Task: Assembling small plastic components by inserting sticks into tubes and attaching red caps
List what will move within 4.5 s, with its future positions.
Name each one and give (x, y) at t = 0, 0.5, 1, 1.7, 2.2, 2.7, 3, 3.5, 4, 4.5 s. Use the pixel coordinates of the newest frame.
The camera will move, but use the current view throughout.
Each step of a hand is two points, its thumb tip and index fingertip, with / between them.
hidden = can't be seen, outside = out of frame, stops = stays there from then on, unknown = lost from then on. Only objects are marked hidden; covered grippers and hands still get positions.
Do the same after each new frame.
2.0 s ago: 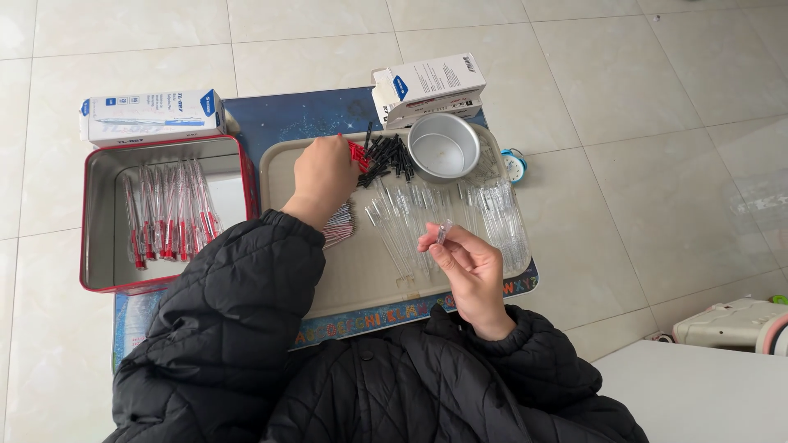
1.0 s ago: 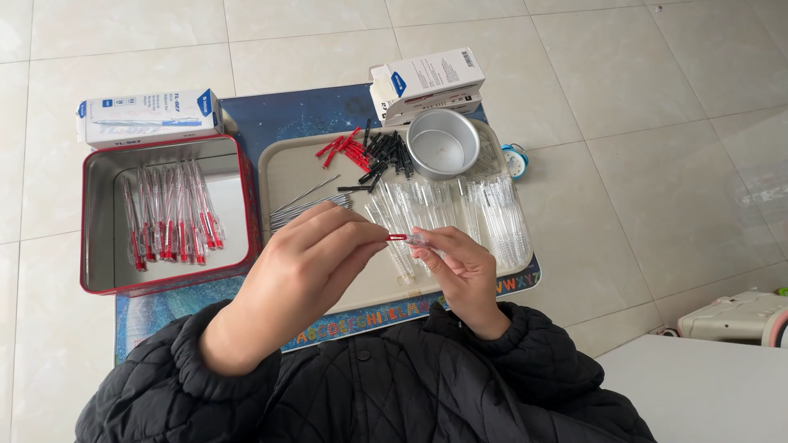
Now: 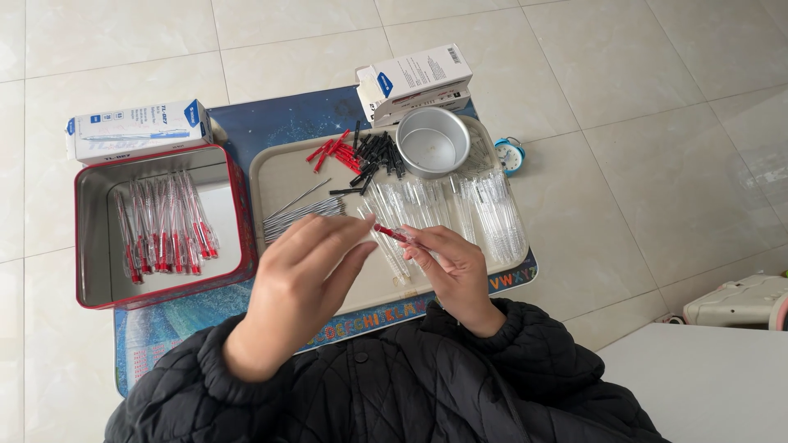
clear plastic pen tube: (411, 241) (407, 250) (132, 250) hidden hidden hidden hidden hidden hidden hidden
red pen cap: (389, 233) (392, 245) (121, 270) hidden hidden hidden hidden hidden hidden hidden
clear plastic pen tube: hidden hidden hidden (508, 204) (505, 198) (500, 194) (504, 214) (433, 237) (407, 256) (403, 264)
red striped ink stick: hidden hidden hidden (309, 255) (309, 255) (309, 255) (309, 255) (315, 252) (312, 260) (341, 290)
left hand: (372, 245)/(373, 223) (383, 264)/(378, 219) (138, 236)/(135, 237) (139, 243)/(141, 261) (180, 237)/(185, 262) (197, 238)/(200, 260) (281, 234)/(279, 230) (292, 277)/(284, 271) (293, 287)/(293, 280) (309, 331)/(304, 311)
right hand: (412, 251)/(405, 230) (401, 258)/(397, 235) (459, 222)/(461, 211) (499, 228)/(512, 223) (492, 222)/(501, 225) (487, 222)/(491, 225) (502, 210)/(496, 219) (437, 240)/(425, 232) (410, 259)/(397, 240) (412, 258)/(396, 241)

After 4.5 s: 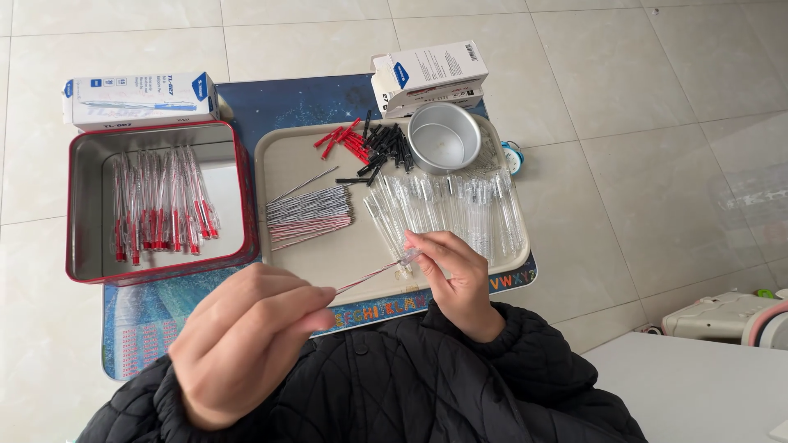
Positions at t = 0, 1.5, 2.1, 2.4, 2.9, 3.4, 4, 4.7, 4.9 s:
clear plastic pen tube: (412, 256) (424, 233) (425, 250) (422, 246) (410, 250) (393, 274) (311, 264) (129, 220) hidden
red pen cap: hidden hidden (404, 233) (395, 232) (388, 245) (378, 274) (267, 273) (136, 251) hidden
left hand: (330, 316)/(324, 295) (364, 190)/(362, 194) (387, 233)/(384, 226) (376, 232)/(368, 231) (380, 244)/(370, 244) (367, 281)/(382, 271) (250, 284)/(255, 279) (124, 240)/(121, 241) (141, 237)/(140, 239)
right hand: (422, 251)/(407, 233) (416, 254)/(422, 241) (409, 257)/(411, 240) (411, 254)/(412, 238) (405, 258)/(402, 241) (397, 278)/(390, 263) (369, 290)/(382, 234) (491, 218)/(492, 212) (501, 224)/(502, 219)

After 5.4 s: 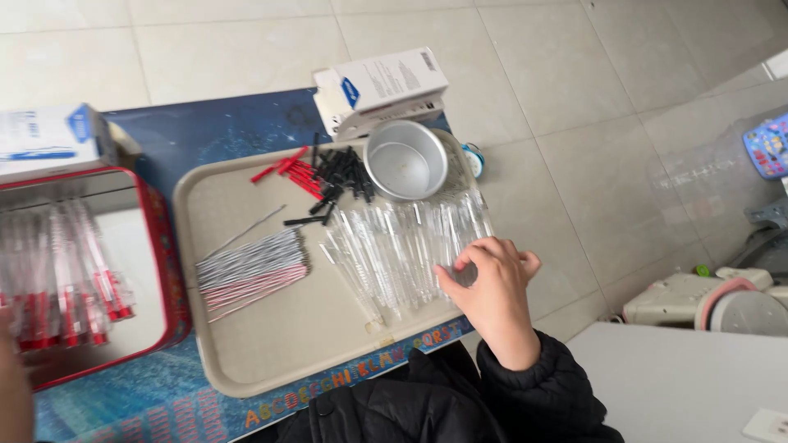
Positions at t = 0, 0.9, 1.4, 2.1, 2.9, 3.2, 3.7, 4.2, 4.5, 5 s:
clear plastic pen tube: hidden (448, 248) (406, 290) (362, 324) (371, 333) (374, 333) (407, 326) (408, 323) (399, 317) (358, 344)
red striped ink stick: hidden hidden (305, 327) (186, 326) (275, 313) (288, 315) hidden hidden hidden hidden
red pen cap: hidden hidden hidden hidden hidden hidden hidden hidden (293, 225) (296, 379)
left hand: (33, 302)/(29, 312) (219, 318)/(234, 325) (248, 347)/(260, 348) (107, 298)/(131, 320) (206, 279)/(212, 295) (227, 280)/(232, 292) (293, 205)/(295, 204) (226, 188)/(233, 196) (282, 224)/(286, 224) (269, 358)/(280, 342)
right hand: (439, 273)/(459, 276) (461, 276)/(465, 282) (407, 310)/(400, 297) (384, 348)/(352, 322) (389, 351)/(358, 336) (392, 352)/(366, 347) (416, 334)/(388, 322) (425, 339)/(407, 334) (417, 334)/(401, 326) (369, 359)/(353, 355)

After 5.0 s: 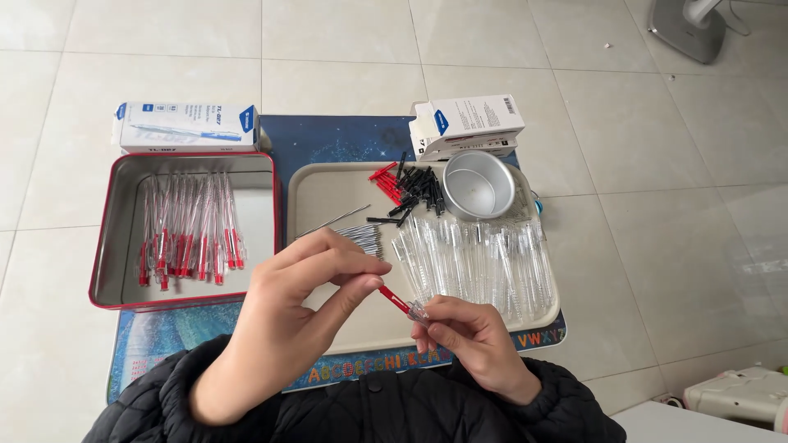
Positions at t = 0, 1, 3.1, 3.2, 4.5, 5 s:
red pen cap: (394, 299) (409, 306) hidden hidden hidden hidden
left hand: (378, 279)/(387, 270) (394, 296)/(399, 298) (306, 254)/(302, 257) (313, 264)/(307, 264) (295, 318)/(299, 302) (306, 307)/(299, 302)

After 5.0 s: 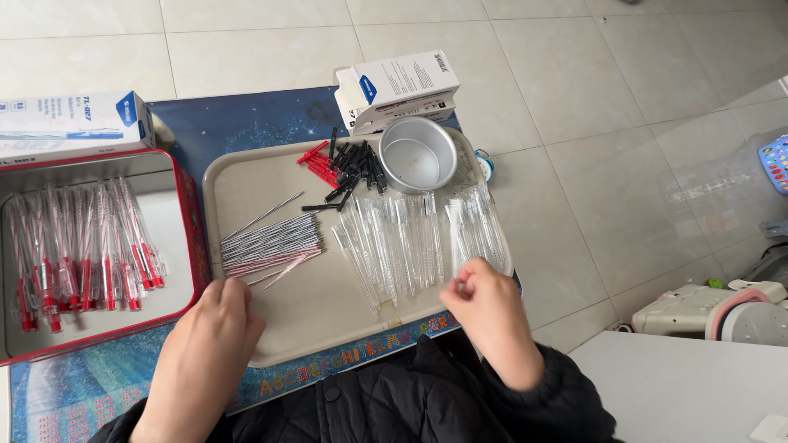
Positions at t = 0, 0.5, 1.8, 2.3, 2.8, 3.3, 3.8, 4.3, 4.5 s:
clear plastic pen tube: (458, 240) (552, 265) (360, 324) (429, 266) (423, 277) (394, 296) (385, 300) (406, 300) (382, 310)
red striped ink stick: (273, 274) (274, 302) hidden hidden hidden hidden hidden hidden hidden
red pen cap: hidden hidden hidden hidden (338, 176) (345, 319) (368, 306) (383, 297) (361, 309)
left hand: (249, 319)/(239, 315) (236, 318)/(230, 314) (333, 298)/(336, 291) (277, 173)/(299, 178) (321, 171)/(323, 178) (311, 324)/(314, 315) (354, 321)/(346, 305) (361, 327)/(360, 302) (371, 345)/(352, 288)
right hand: (452, 291)/(462, 291) (493, 291)/(472, 296) (372, 333)/(351, 310) (432, 283)/(431, 265) (426, 290)/(424, 270) (390, 310)/(389, 290) (379, 314)/(382, 291) (393, 306)/(400, 288) (383, 311)/(386, 303)

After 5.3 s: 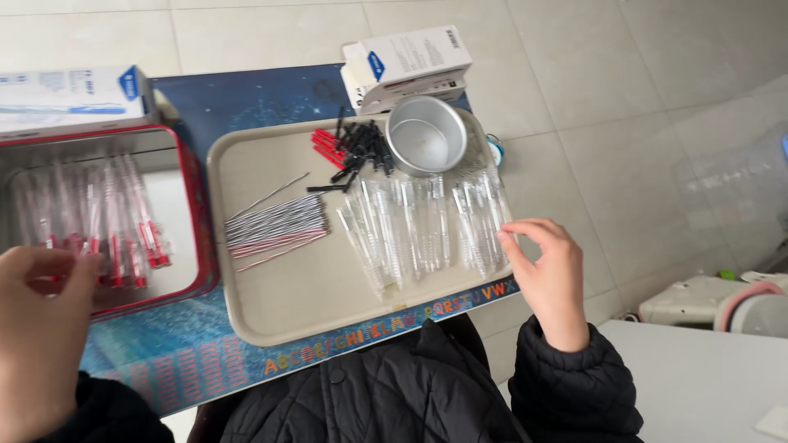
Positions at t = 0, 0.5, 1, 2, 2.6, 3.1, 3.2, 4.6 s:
clear plastic pen tube: hidden (459, 223) (482, 274) (383, 271) (372, 279) (379, 284) (386, 285) (402, 264)
red striped ink stick: (278, 255) (278, 255) (287, 258) (305, 375) (304, 283) hidden hidden hidden
left hand: (95, 256)/(78, 263) (260, 267)/(248, 268) (234, 273)/(239, 275) (193, 338)/(224, 323) (243, 280)/(241, 276) (355, 287)/(356, 269) (390, 274)/(390, 259) (391, 205)/(378, 193)
right hand: (502, 234)/(501, 232) (455, 253)/(477, 266) (474, 273)/(480, 278) (393, 291)/(384, 276) (396, 290)/(381, 281) (396, 292)/(380, 282) (394, 299)/(384, 286) (398, 288)/(394, 271)

